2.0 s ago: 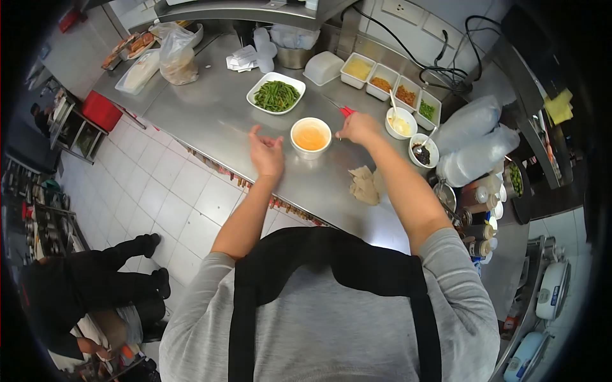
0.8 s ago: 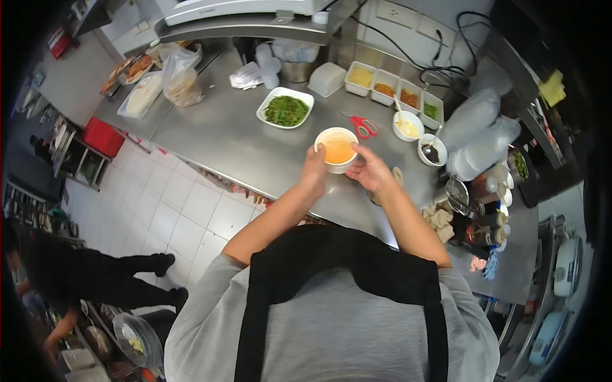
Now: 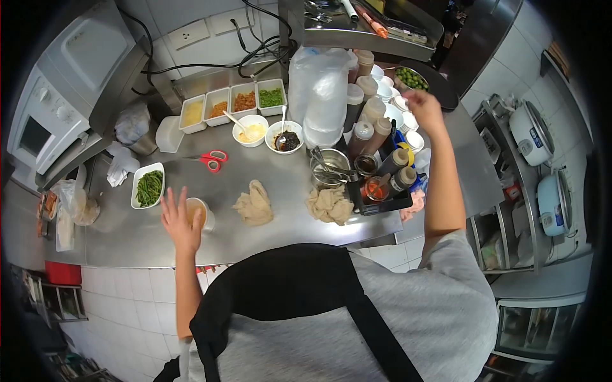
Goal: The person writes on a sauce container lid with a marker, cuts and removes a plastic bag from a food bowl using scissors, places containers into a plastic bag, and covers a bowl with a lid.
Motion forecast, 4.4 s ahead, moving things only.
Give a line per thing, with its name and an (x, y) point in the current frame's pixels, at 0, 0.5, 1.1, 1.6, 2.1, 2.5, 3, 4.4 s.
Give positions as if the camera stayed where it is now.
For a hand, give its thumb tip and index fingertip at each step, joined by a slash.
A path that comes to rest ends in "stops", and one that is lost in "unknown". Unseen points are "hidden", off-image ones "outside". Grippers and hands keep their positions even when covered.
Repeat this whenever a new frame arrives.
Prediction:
black marker: hidden (454, 99) (295, 147) (188, 196) (185, 205) (188, 200) (190, 196) (195, 190)
left hand: (198, 209)/(180, 190) (210, 201)/(187, 177) (251, 232)/(241, 226) (222, 239)/(211, 238) stops
right hand: (405, 103)/(403, 97) (472, 96)/(468, 86) (269, 117)/(245, 154) (171, 199)/(182, 201) (172, 210)/(181, 211) (174, 203)/(184, 205) (175, 197)/(185, 201) (180, 188)/(190, 192)

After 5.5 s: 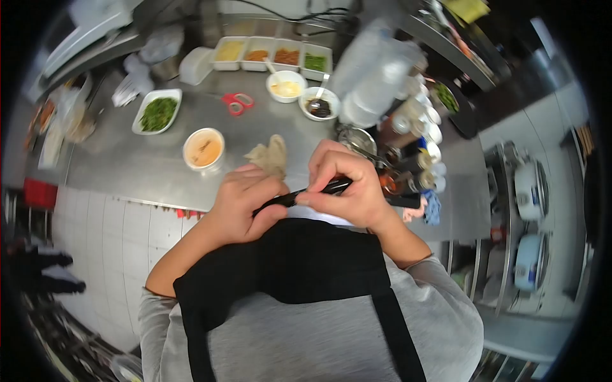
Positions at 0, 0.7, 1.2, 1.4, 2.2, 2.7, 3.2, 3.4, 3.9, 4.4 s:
lidded paper cup of orange sauce: (204, 150) (204, 150) (173, 155) (130, 154) (102, 100) stops
red-handled scissors: (233, 101) (233, 101) (233, 101) (233, 101) (233, 101) (233, 101) (236, 113) (243, 111) (262, 130) (295, 90)
clear plastic bag with food containers: hidden (72, 117) (72, 117) (72, 117) (63, 117) (68, 127) (78, 167) (115, 157) (170, 153) (107, 168)
left hand: (293, 221)/(282, 196) (225, 162)/(204, 117) (181, 163)/(163, 132) (136, 162)/(121, 136) (81, 101)/(68, 93) (54, 128)/(56, 128) (97, 151)/(97, 136) (146, 140)/(144, 128) (136, 154)/(129, 130) (105, 136)/(100, 113)
right hand: (301, 203)/(318, 194) (426, 134)/(427, 131) (473, 133)/(479, 122) (496, 152)/(505, 147) (443, 187)/(454, 179) (238, 98)/(238, 92) (239, 118)/(247, 113) (239, 116)/(240, 113) (209, 149)/(239, 111) (293, 119)/(297, 84)

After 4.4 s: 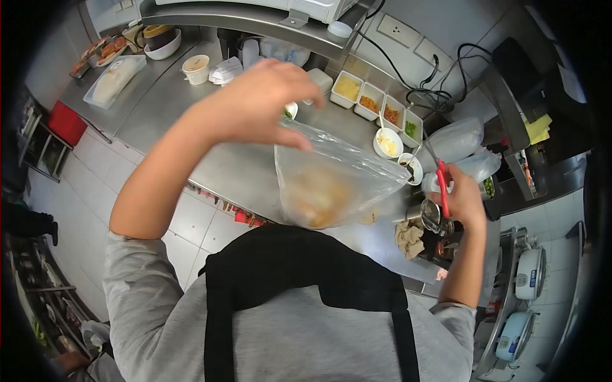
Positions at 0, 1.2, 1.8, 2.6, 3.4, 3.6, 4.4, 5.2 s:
red-handled scissors: (441, 176) (364, 163) (388, 145) (358, 166) (426, 158) (542, 214) (506, 244) hidden
clear plastic bag with food containers: (327, 181) (332, 199) (329, 195) (329, 199) (335, 192) stops
left hand: (305, 136)/(308, 108) (347, 155)/(346, 152) (339, 149)/(335, 144) (344, 154)/(351, 150) (325, 153)/(328, 149) (329, 141)/(336, 115) (323, 150)/(325, 128) (278, 202)/(226, 127)
right hand: (434, 196)/(442, 172) (387, 153)/(384, 133) (418, 157)/(415, 132) (375, 157)/(377, 144) (458, 183)/(456, 168) (545, 241)/(554, 230) (512, 254)/(513, 250) (510, 204)/(512, 197)

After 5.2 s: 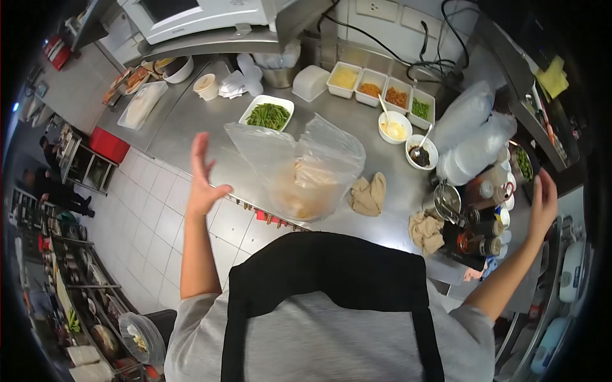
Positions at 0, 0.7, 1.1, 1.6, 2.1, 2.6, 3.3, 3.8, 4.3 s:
clear plastic bag with food containers: (306, 174) (300, 175) (301, 177) (302, 175) (295, 182) (282, 180) (294, 192) (287, 187) (293, 183)
left hand: (235, 189)/(199, 134) (272, 156)/(283, 150) (276, 153)/(281, 153) (289, 170)/(293, 164) (285, 151)/(288, 155) (322, 155)/(324, 170) (287, 182)/(297, 143) (284, 165)/(289, 149) (283, 164)/(281, 163)
right hand: (539, 180)/(541, 171) (322, 162)/(317, 155) (333, 162)/(329, 165) (317, 161)/(310, 159) (306, 170)/(304, 164) (274, 181)/(271, 159) (291, 180)/(290, 178) (296, 170)/(295, 167) (301, 182)/(306, 180)

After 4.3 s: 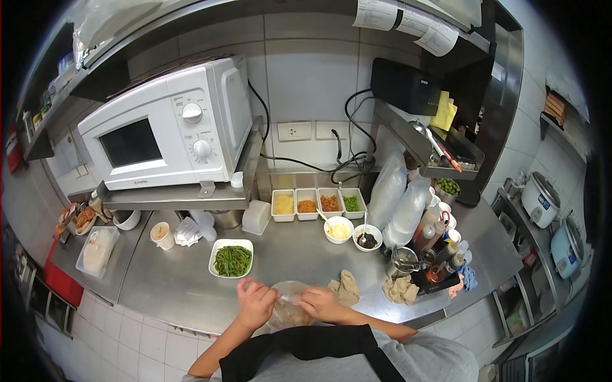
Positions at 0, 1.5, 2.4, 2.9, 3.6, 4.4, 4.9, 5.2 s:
left hand: (277, 295)/(275, 295) (279, 278)/(287, 282) (273, 303)/(275, 300) (279, 303)/(280, 298) (298, 292)/(296, 284) (279, 307)/(280, 301) stops
right hand: (297, 304)/(299, 300) (306, 265)/(303, 279) (291, 289)/(300, 297) (306, 297)/(305, 293) (280, 298)/(280, 290) (285, 299)/(281, 299) (286, 309)/(278, 305) (293, 306)/(288, 304)

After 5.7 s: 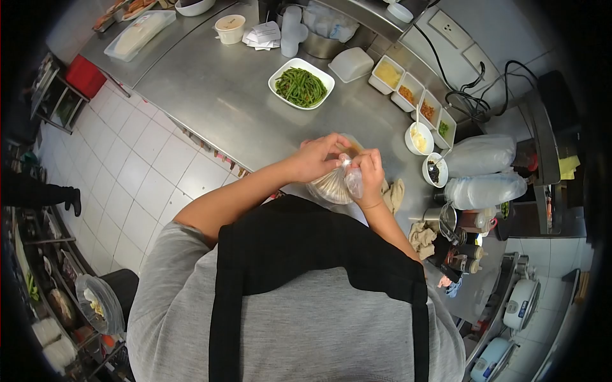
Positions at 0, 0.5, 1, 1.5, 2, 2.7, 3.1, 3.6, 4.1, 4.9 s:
red-handled scissors: hidden hidden hidden hidden hidden (500, 231) (517, 248) (418, 230) (435, 215) (371, 194)
clear plastic bag with food containers: (338, 173) (336, 178) (339, 171) (344, 172) (349, 169) (346, 168) (346, 168) (346, 168) (346, 168) (346, 178)
left hand: (341, 165)/(343, 158) (351, 153)/(355, 152) (277, 140)/(283, 137) (331, 167)/(327, 166) (354, 138)/(338, 151) (286, 130)/(292, 113) (400, 185)/(399, 164) (433, 213)/(434, 208) (342, 182)/(335, 155) (362, 164)/(369, 147)
right hand: (346, 162)/(355, 166) (350, 174)/(354, 165) (364, 185)/(366, 185) (363, 187)/(362, 183) (371, 152)/(368, 168) (510, 225)/(514, 217) (522, 250)/(526, 244) (418, 252)/(430, 243) (425, 229)/(432, 212) (376, 213)/(384, 183)

